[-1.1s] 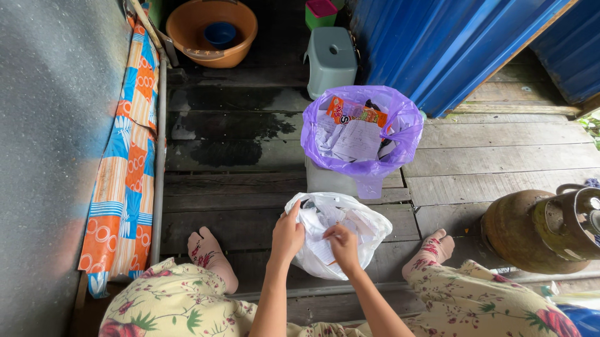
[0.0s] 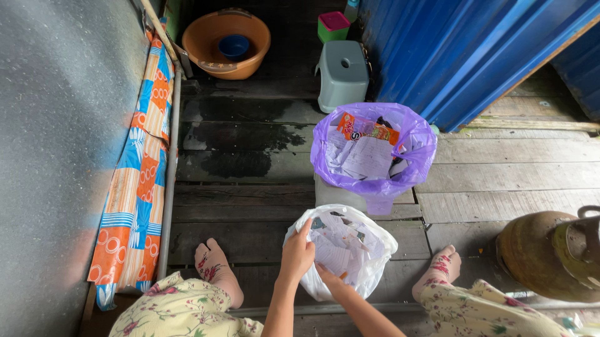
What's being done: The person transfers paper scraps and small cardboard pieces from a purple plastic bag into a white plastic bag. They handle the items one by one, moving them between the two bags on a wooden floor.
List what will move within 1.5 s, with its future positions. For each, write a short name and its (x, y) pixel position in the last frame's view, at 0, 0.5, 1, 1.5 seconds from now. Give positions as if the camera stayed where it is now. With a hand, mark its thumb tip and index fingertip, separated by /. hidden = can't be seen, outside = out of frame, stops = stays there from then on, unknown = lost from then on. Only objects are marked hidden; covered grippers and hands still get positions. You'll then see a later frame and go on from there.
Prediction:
right hand: (313, 281)/(305, 273) (333, 214)/(327, 207) (360, 182)/(372, 151) (339, 175)/(362, 154)

